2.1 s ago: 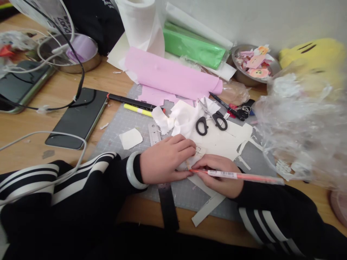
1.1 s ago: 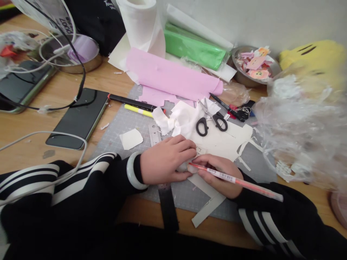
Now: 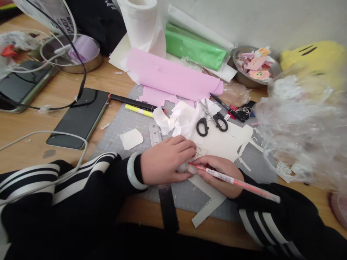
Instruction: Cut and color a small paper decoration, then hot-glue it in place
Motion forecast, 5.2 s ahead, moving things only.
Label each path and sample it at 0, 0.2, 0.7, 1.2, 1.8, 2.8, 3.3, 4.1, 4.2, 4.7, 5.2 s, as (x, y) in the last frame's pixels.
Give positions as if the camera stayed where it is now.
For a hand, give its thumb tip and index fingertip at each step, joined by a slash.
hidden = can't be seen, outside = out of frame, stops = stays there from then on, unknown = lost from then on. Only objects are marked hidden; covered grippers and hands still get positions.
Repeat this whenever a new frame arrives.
left hand: (192, 172)/(193, 160) (192, 172)/(193, 160) (193, 173)/(193, 159) (192, 173)/(193, 160) (190, 171)/(196, 159) (190, 170)/(198, 157) (192, 169)/(197, 158) (192, 169)/(197, 157) (191, 168)/(197, 156) (184, 160)/(189, 157) (189, 169)/(185, 163)

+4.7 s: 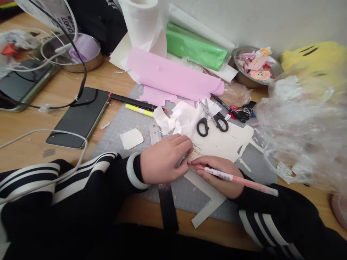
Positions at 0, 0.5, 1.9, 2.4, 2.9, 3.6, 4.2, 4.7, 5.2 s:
left hand: (184, 160)/(189, 157) (190, 168)/(185, 163) (180, 162)/(186, 163) (179, 163)/(189, 157) (184, 165)/(194, 154) (187, 165)/(194, 155) (189, 167)/(194, 155) stops

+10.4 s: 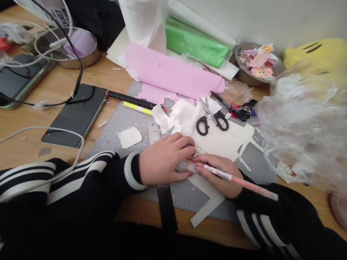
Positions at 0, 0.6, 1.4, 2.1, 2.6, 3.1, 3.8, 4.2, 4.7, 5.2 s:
orange gel pen: (233, 178) (231, 172) (232, 174) stops
right hand: (195, 165)/(188, 161) (194, 164)/(189, 162) (195, 165)/(189, 163) (196, 171)/(191, 170) (196, 169)/(189, 169) (197, 168)/(189, 166) (196, 169)/(189, 166) (196, 168)/(189, 165) stops

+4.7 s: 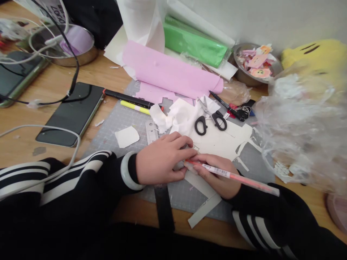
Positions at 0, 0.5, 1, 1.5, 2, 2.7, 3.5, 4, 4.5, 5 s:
orange gel pen: (232, 176) (231, 176) (251, 192) (232, 188) (232, 187) (236, 180) (238, 180) (235, 178) (235, 183) (235, 184)
small translucent paper cutout: (184, 165) (184, 164) (194, 160) (188, 160) (188, 161) (189, 167) stops
left hand: (185, 168)/(196, 157) (185, 167)/(196, 156) (186, 166)/(192, 151) (184, 165)/(193, 152) (184, 165)/(193, 152) (181, 165)/(198, 158) (189, 175)/(194, 160) stops
right hand: (193, 164)/(188, 163) (192, 163)/(188, 163) (207, 165)/(202, 166) (196, 169)/(191, 169) (196, 168)/(191, 168) (198, 167)/(194, 168) (201, 166)/(196, 167) (199, 164)/(195, 165) (198, 167)/(194, 168) (199, 169)/(196, 170)

